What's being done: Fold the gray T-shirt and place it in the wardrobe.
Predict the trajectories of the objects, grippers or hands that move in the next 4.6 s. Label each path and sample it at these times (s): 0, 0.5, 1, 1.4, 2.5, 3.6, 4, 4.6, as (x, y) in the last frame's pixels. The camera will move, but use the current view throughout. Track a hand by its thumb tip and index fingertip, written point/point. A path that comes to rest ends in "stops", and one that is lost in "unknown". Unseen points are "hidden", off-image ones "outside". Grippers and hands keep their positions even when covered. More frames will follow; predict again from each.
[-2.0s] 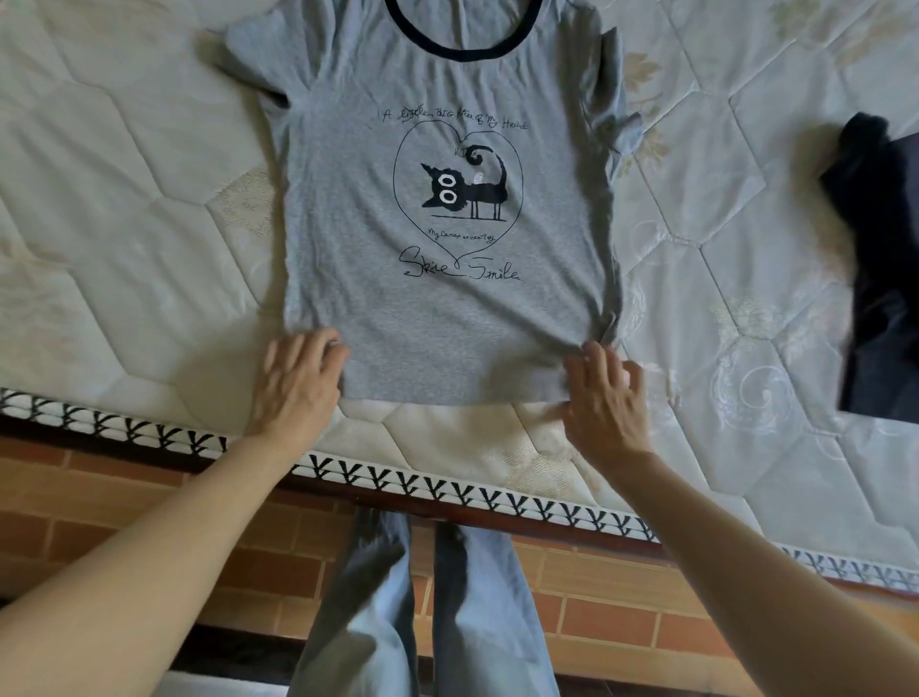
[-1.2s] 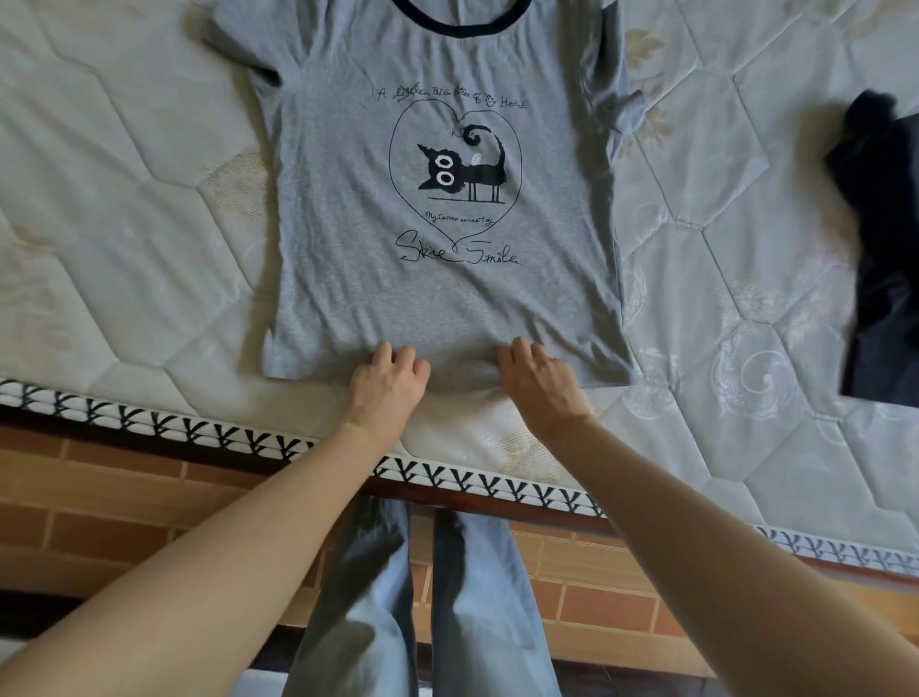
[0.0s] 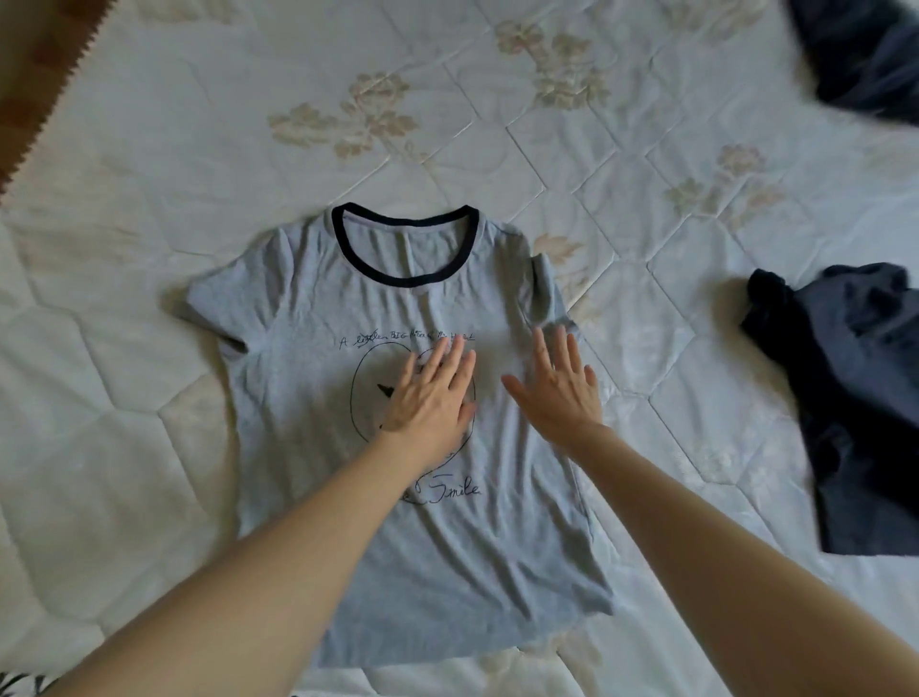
gray T-shirt: (406, 421) (399, 415) (408, 406) (405, 398) (421, 397) (407, 411) stops
left hand: (474, 395)/(469, 341) (545, 335)/(538, 300) (561, 333)/(545, 312) (568, 283)/(538, 257) (613, 285)/(609, 276) (482, 279)/(494, 271) (555, 265)/(501, 267) (543, 266)/(545, 270)
right hand: (505, 372)/(540, 322) (565, 321)/(570, 332) (601, 346)/(596, 359) (558, 331)/(569, 368) (601, 352)/(592, 374) (563, 389)/(569, 364) (559, 359)/(534, 382) (531, 371)/(544, 371)

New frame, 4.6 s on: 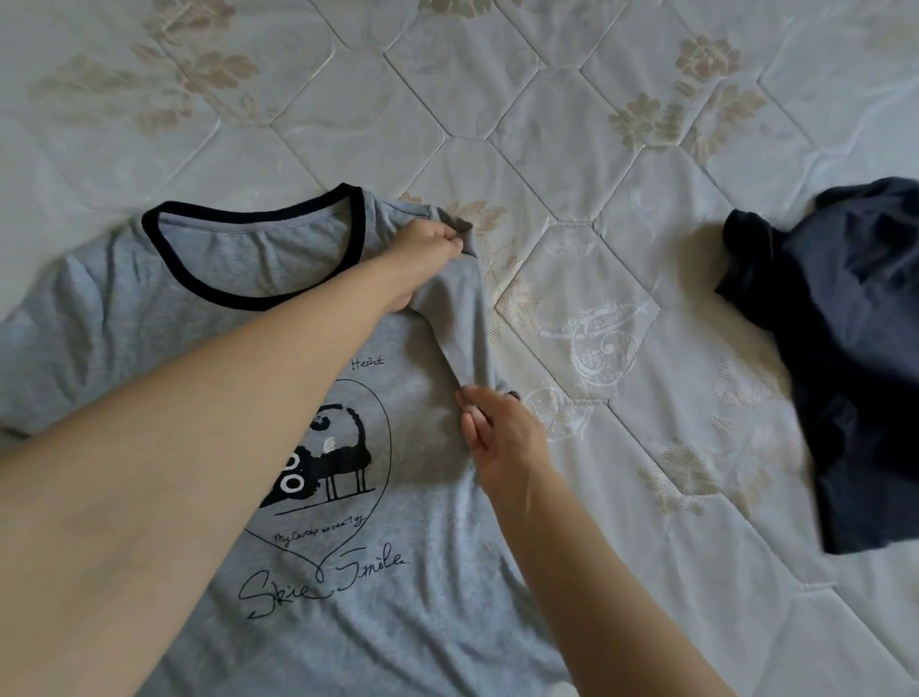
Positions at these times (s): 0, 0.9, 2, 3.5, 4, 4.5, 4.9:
gray T-shirt: (294, 471) (298, 474) (290, 484) (201, 508) (160, 499) stops
left hand: (460, 244)/(466, 246) (449, 296)/(433, 239) (382, 351)/(386, 296) outside outside (4, 411)/(15, 402) outside
right hand: (455, 395)/(474, 389) (462, 386)/(450, 429) (446, 419)/(483, 359) outside outside outside outside

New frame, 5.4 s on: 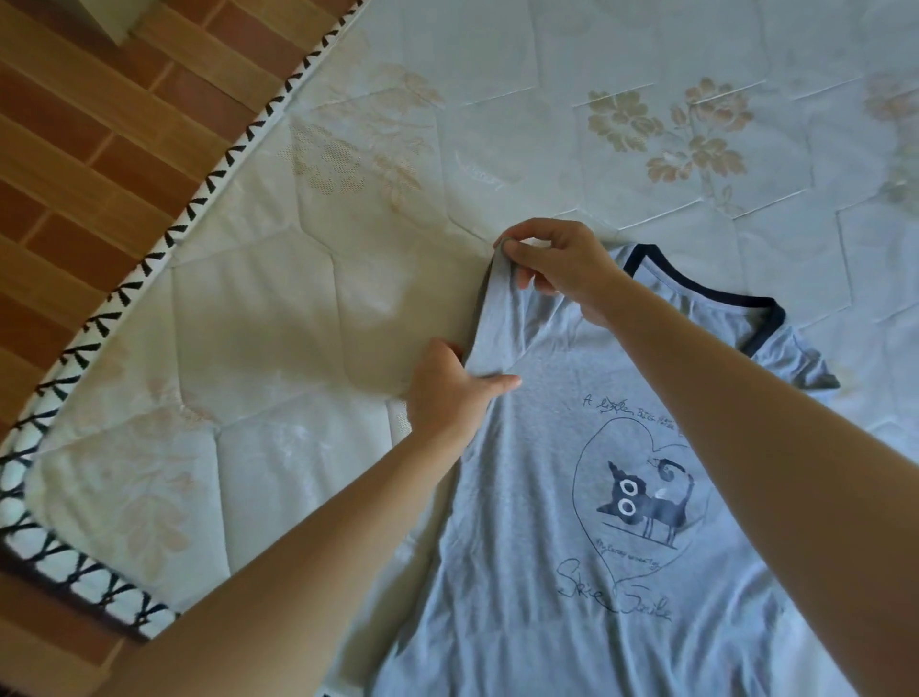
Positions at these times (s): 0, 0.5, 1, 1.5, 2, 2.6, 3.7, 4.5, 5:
gray T-shirt: (627, 499) (623, 499) (629, 498) (630, 498) (628, 495) (631, 502) (630, 503) (636, 517) (645, 531)
left hand: (523, 372)/(469, 363) (482, 399)/(504, 389) (484, 408)/(506, 413) (506, 417)/(517, 418) (502, 410)/(521, 390) (526, 421)/(527, 409) (547, 427)/(543, 369) outside/(558, 637) outside/(568, 690)
right hand: (507, 246)/(500, 248) (512, 286)/(539, 271) (561, 292)/(547, 283) (555, 285)/(554, 281) (573, 349)/(593, 339) (565, 392)/(561, 367) (562, 384)/(579, 328) outside/(618, 628) outside

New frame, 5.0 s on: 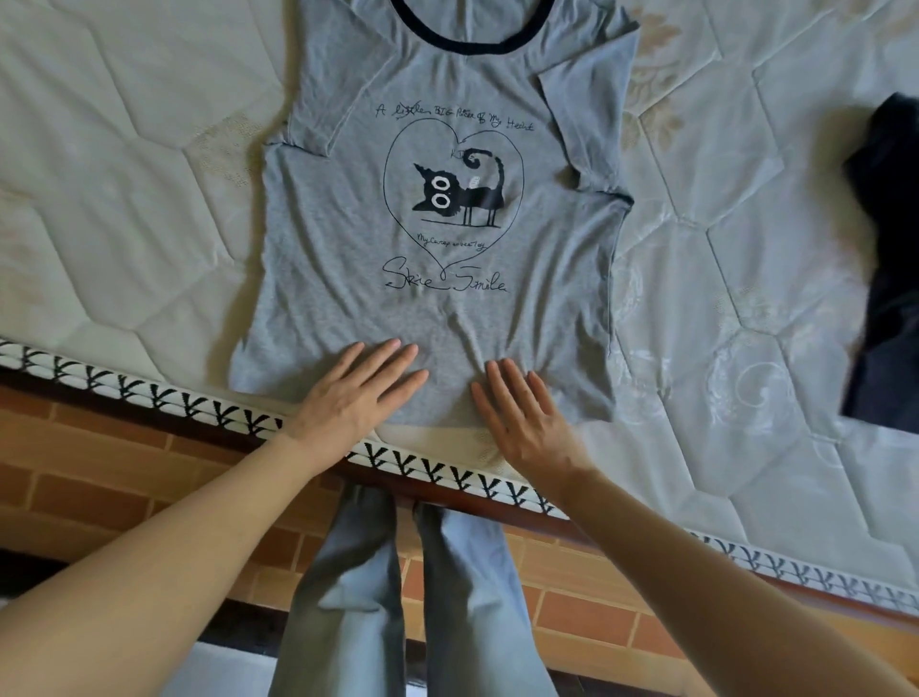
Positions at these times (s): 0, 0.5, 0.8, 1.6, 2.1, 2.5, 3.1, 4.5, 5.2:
gray T-shirt: (445, 201) (452, 182) (455, 168) (452, 91) (459, 77) (456, 80) (458, 89) (457, 82) (457, 49)
left hand: (343, 389)/(417, 362) (296, 342)/(347, 320) (296, 216)/(326, 193) outside outside outside outside outside (439, 158)/(458, 98)
right hand: (510, 406)/(485, 383) (571, 357)/(562, 357) (613, 238)/(598, 233) (621, 28)/(607, 35) outside outside outside outside (494, 168)/(497, 109)

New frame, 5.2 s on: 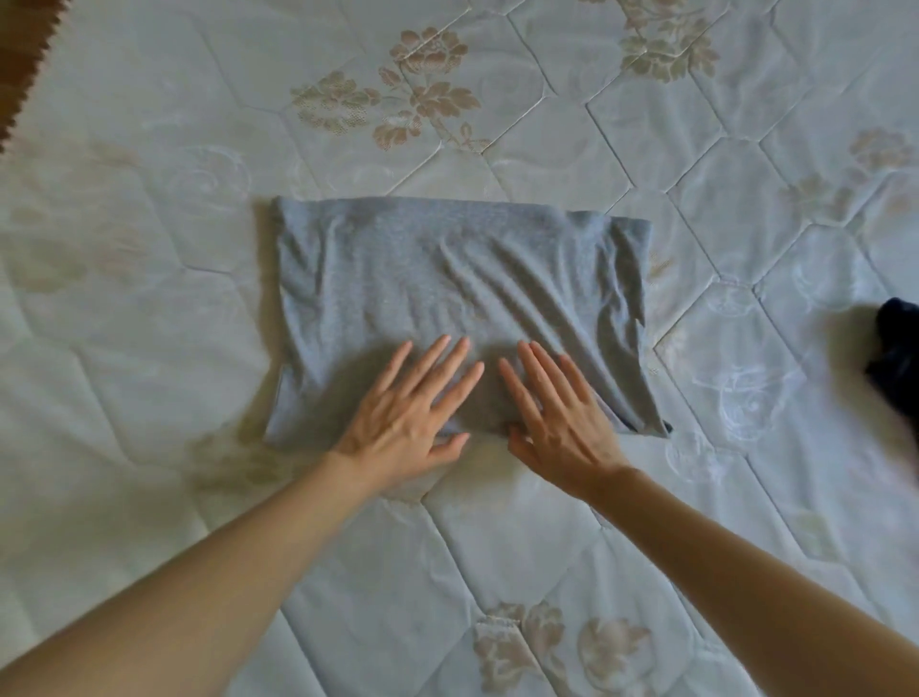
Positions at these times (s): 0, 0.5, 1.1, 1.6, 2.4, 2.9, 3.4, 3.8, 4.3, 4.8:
gray T-shirt: (464, 319) (463, 323) (456, 501) (453, 549) (453, 549) (453, 549) (453, 549) (453, 549) (467, 545) (466, 568)
left hand: (458, 429)/(470, 363) (350, 430)/(414, 373) (355, 607)/(405, 556) (437, 660)/(441, 583) (406, 530)/(398, 471) (361, 450)/(358, 397) (336, 454)/(328, 395) (542, 539)/(569, 491) (601, 505)/(671, 495) (619, 497)/(607, 489)
right hand: (515, 423)/(510, 363) (563, 428)/(545, 382) (573, 624)/(545, 562) (502, 655)/(505, 583) (521, 536)/(540, 478) (522, 464)/(531, 409) (596, 461)/(613, 408) (602, 525)/(631, 476) (634, 568)/(644, 588) (599, 577)/(645, 612)

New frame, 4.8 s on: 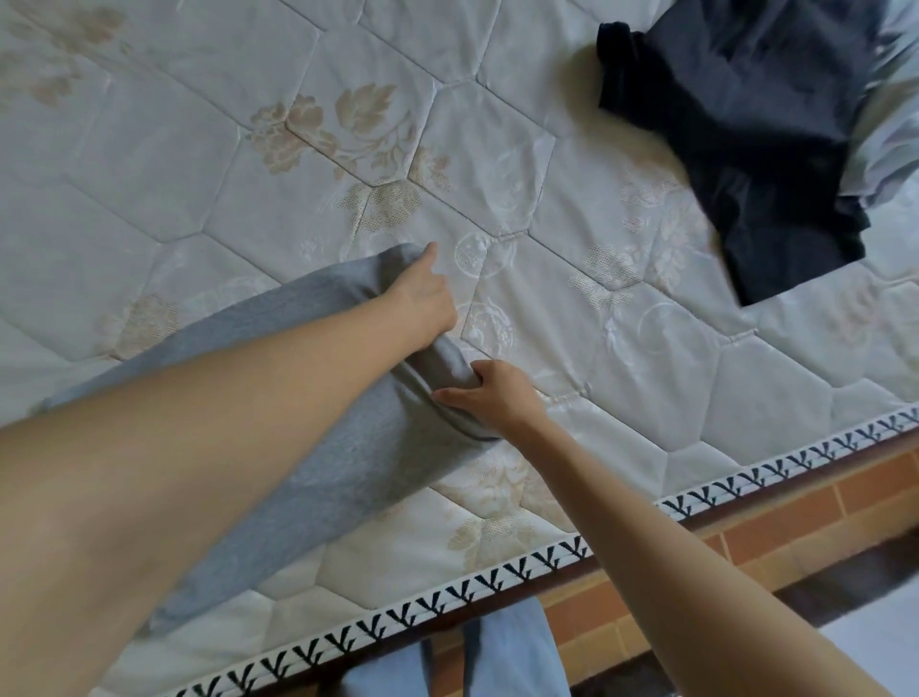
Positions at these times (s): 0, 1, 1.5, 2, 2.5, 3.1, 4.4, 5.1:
gray T-shirt: (294, 431) outside outside (252, 298) (308, 402) (309, 408) (293, 363) (279, 361)
left hand: (425, 318)/(422, 319) outside outside (271, 421)/(299, 409) (352, 571)/(339, 544) (310, 519)/(314, 490) (232, 353)/(219, 333) (137, 313)/(112, 317)
right hand: (434, 389)/(476, 395) outside outside (405, 378)/(393, 368) (466, 526)/(431, 492) (429, 456)/(389, 414) (346, 297)/(350, 269) (320, 216)/(318, 206)

